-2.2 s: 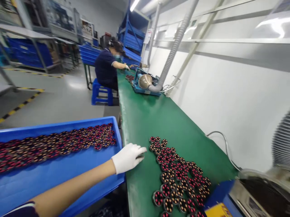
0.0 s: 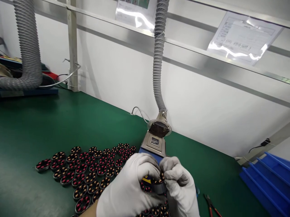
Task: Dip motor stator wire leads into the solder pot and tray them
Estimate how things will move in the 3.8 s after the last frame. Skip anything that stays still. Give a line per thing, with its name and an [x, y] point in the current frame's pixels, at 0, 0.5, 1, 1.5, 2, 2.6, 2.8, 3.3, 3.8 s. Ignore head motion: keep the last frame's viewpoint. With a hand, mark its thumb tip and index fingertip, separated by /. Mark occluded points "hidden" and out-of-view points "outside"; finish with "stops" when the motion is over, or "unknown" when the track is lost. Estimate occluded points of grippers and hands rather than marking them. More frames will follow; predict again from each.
round motor stator with gold windings: [158, 184] [153, 168] [157, 189] [154, 176] [156, 167] [154, 167] [149, 167] [153, 164] [148, 171]
left hand: [158, 182]/[159, 183] [148, 166]/[150, 170] [161, 212]/[158, 195] [151, 172]/[153, 180] [155, 169]/[161, 162] [159, 178]/[163, 156] [153, 163]/[154, 163] [148, 158]/[150, 160] [143, 149]/[146, 150]
right hand: [162, 178]/[168, 181] [174, 167]/[175, 163] [167, 190]/[164, 182] [190, 167]/[195, 173] [162, 167]/[156, 158] [164, 162]/[156, 156] [159, 163]/[155, 154] [151, 171]/[157, 157] [145, 171]/[156, 170]

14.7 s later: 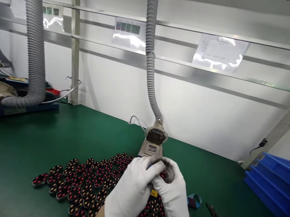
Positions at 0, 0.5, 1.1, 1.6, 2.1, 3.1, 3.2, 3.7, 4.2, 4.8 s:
round motor stator with red windings: [162, 173] [156, 181] [153, 181] [150, 170] [145, 172] [146, 170] [145, 172] [149, 171] stops
left hand: [139, 179]/[164, 165] [152, 180]/[157, 174] [153, 182]/[156, 174] [139, 168]/[150, 163] [135, 157]/[138, 163] [143, 166]/[144, 167] [136, 161]/[138, 163] [149, 174]/[150, 168] [151, 187]/[153, 164] [141, 169]/[140, 165]
right hand: [151, 172]/[160, 157] [160, 172]/[160, 179] [157, 174]/[159, 174] [152, 170]/[151, 161] [147, 170]/[144, 164] [147, 171]/[146, 162] [149, 170]/[147, 162] [153, 167]/[146, 164] [154, 165]/[146, 162] [153, 170]/[148, 164]

